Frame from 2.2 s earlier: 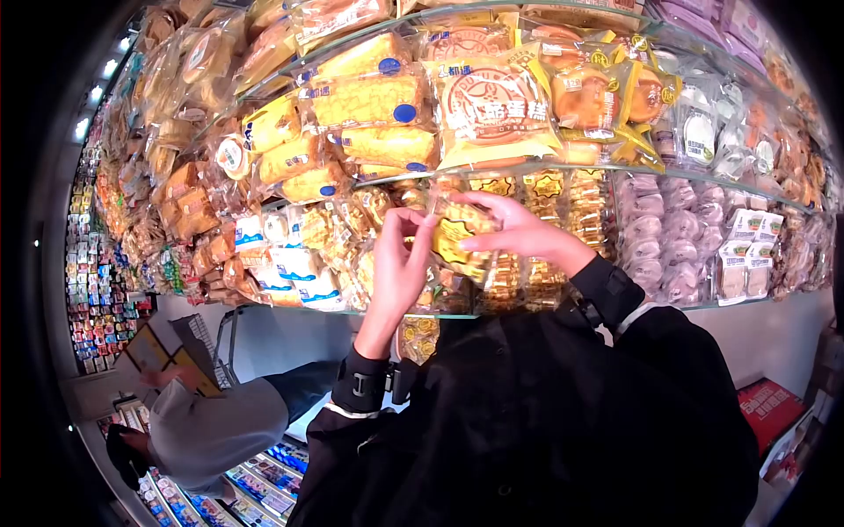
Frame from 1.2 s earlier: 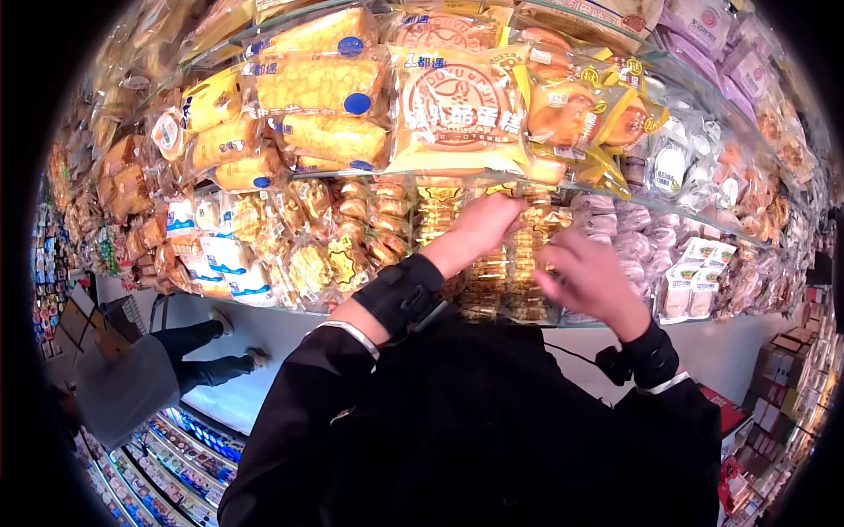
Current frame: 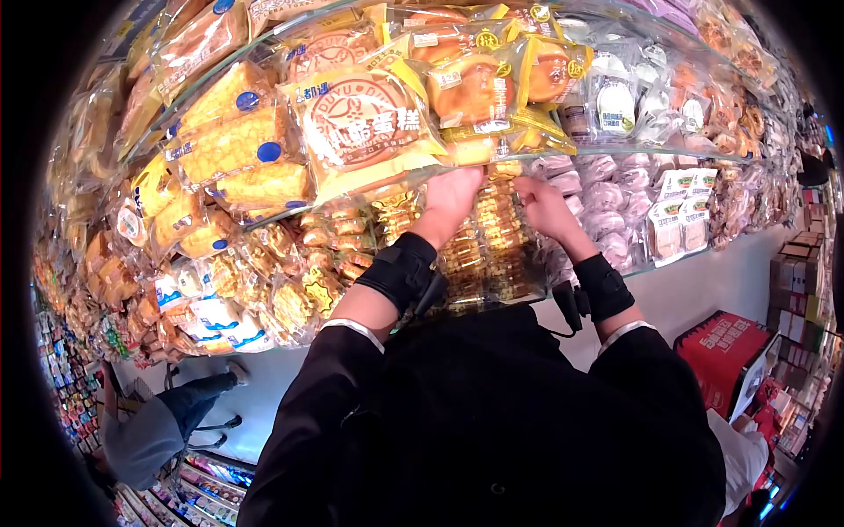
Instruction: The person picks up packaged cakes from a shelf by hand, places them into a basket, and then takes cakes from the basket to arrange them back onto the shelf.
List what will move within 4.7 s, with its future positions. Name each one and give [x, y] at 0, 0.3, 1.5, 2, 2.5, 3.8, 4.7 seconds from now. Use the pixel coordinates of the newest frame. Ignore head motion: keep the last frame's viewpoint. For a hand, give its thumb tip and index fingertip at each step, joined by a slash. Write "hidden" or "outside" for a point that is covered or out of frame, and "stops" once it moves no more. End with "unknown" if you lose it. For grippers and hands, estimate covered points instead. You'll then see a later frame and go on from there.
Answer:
wrapped waffle cake with yellow label: [493, 175] [492, 175] hidden hidden hidden [432, 182] [441, 179]
left hand: [477, 181]/[472, 176] [483, 183]/[473, 168] [492, 175]/[511, 157] [498, 172]/[515, 157] [478, 185]/[494, 162] [424, 225]/[426, 206] [446, 217]/[433, 189]
right hand: [530, 193]/[514, 180] [510, 184]/[501, 171] [493, 186]/[509, 160] [497, 189]/[507, 167] [499, 189]/[499, 177] [440, 191]/[428, 194] [454, 184]/[438, 177]

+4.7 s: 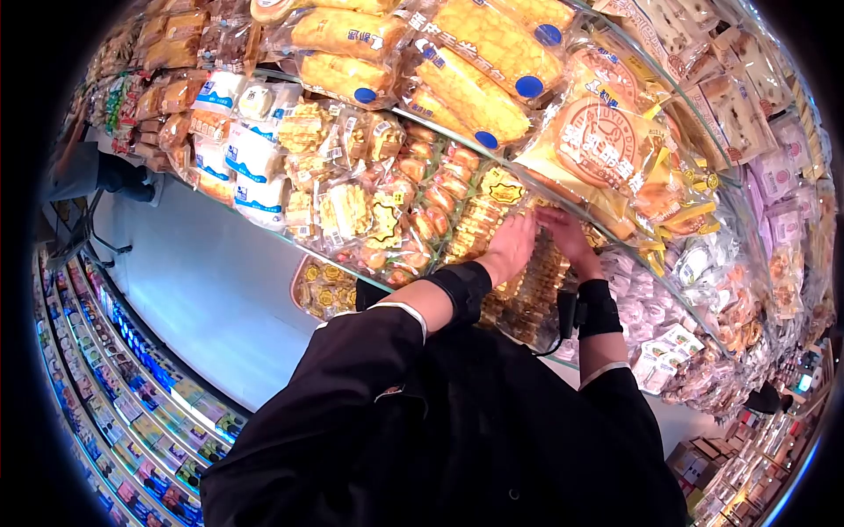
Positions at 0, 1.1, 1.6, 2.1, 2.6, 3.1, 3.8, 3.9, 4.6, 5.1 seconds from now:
left hand: [523, 242]/[531, 214] [529, 251]/[528, 227] [535, 246]/[542, 221] [537, 249]/[538, 225] [542, 244]/[543, 232] [540, 256]/[542, 224] [548, 232]/[551, 213] [546, 224]/[551, 212] [528, 215]/[539, 204] [364, 236]/[356, 192]
right hand: [546, 222]/[535, 207] [553, 222]/[536, 210] [554, 236]/[547, 219] [561, 226]/[552, 213] [540, 248]/[547, 229] [551, 234]/[546, 228] [547, 244]/[540, 236] [562, 223]/[555, 214] [583, 240]/[574, 231] [580, 240]/[576, 225]

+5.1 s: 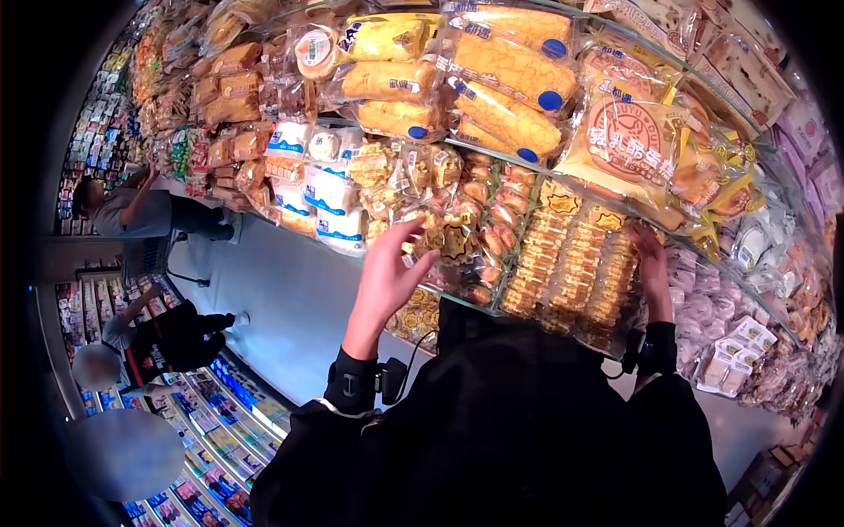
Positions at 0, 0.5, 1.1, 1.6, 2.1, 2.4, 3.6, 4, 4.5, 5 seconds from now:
wrapped waffle cake with yellow label: [417, 237] [420, 235] [424, 233] [437, 231] [566, 215] [564, 213] [558, 206] stops
left hand: [434, 252]/[423, 215] [429, 262]/[415, 223] [431, 260]/[416, 227] [421, 241]/[419, 222] [553, 218]/[550, 201] [560, 236]/[565, 209] [556, 265]/[536, 223] [555, 221]/[557, 211] [549, 210]/[557, 202] [542, 213]/[549, 202]

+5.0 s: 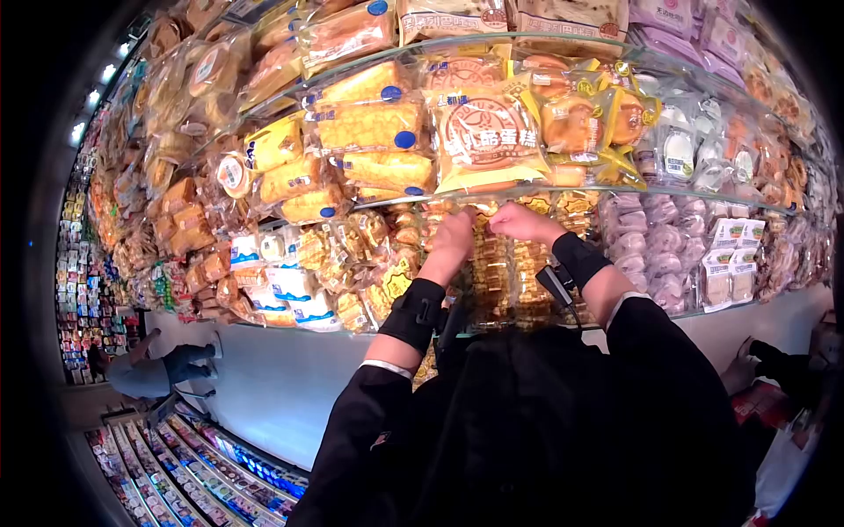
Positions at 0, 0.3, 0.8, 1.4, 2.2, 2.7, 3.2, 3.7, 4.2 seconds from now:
wrapped waffle cake with yellow label: [397, 283] [397, 283] [397, 283] [397, 283] [396, 288] [395, 293] [406, 296] [547, 212] [540, 210]
left hand: [467, 229]/[471, 217] [479, 220]/[482, 204] [469, 216]/[477, 206] [348, 299]/[344, 289] [412, 301]/[387, 258] [402, 300]/[384, 267] [394, 287]/[389, 286] [497, 271]/[495, 251] [514, 234]/[515, 219]
right hand: [492, 226]/[503, 231] [494, 227]/[497, 231] [491, 218]/[482, 223] [475, 242]/[470, 243] [472, 242]/[465, 245] [439, 296]/[434, 290] [419, 314]/[425, 289] [566, 218]/[565, 200] [577, 212]/[568, 200]

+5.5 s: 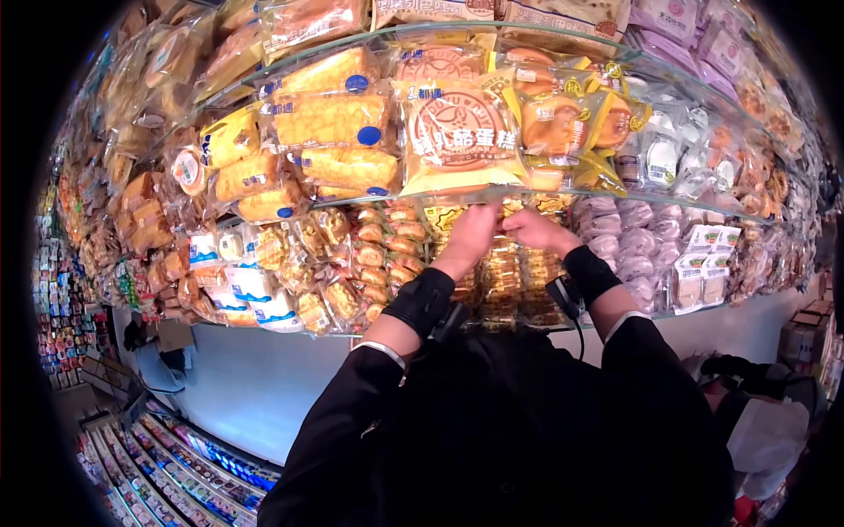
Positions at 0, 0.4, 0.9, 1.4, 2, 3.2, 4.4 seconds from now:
wrapped waffle cake with yellow label: [343, 300] [343, 300] [343, 300] [343, 300] [346, 298] [527, 261] [546, 206]
left hand: [496, 215]/[495, 208] [488, 216]/[494, 206] [485, 226]/[497, 202] [286, 321]/[271, 319] [321, 308]/[315, 310] [525, 274]/[524, 255] [534, 213]/[546, 203]
right hand: [511, 229]/[502, 229] [514, 226]/[501, 220] [511, 218]/[495, 217] [497, 275]/[490, 287] [354, 296]/[366, 289] [536, 269]/[534, 253] [551, 211]/[549, 213]

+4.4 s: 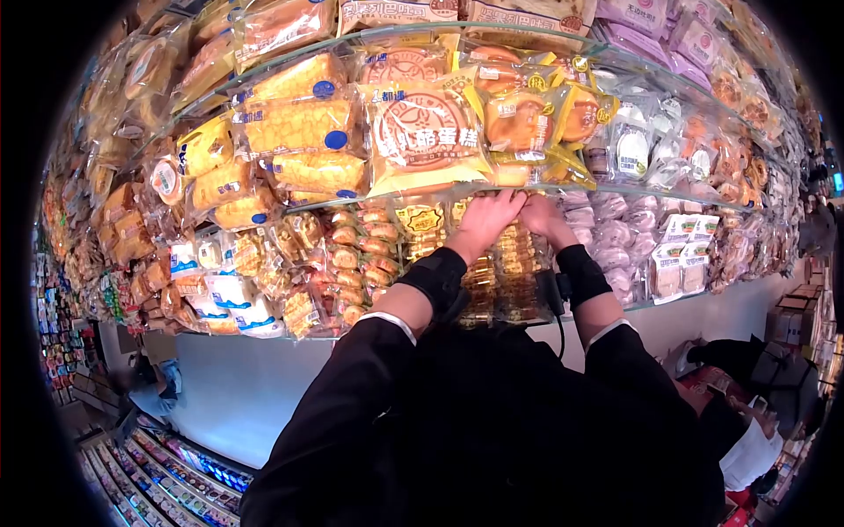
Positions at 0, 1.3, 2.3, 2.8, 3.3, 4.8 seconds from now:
wrapped waffle cake with yellow label: [517, 202] [464, 213] stops
wrapped waffle cake with yellow label: [299, 312] [297, 309] [418, 254] [407, 275] [415, 301] [420, 233]
left hand: [504, 209]/[516, 198] [304, 316]/[274, 311] [409, 265]/[357, 243] [368, 251]/[414, 245] [422, 319]/[423, 295] [414, 230]/[410, 222]
right hand: [523, 207]/[522, 209] [529, 219]/[530, 222] [425, 282]/[427, 273] [442, 251]/[446, 227] [439, 309]/[432, 290] [440, 234]/[443, 213]

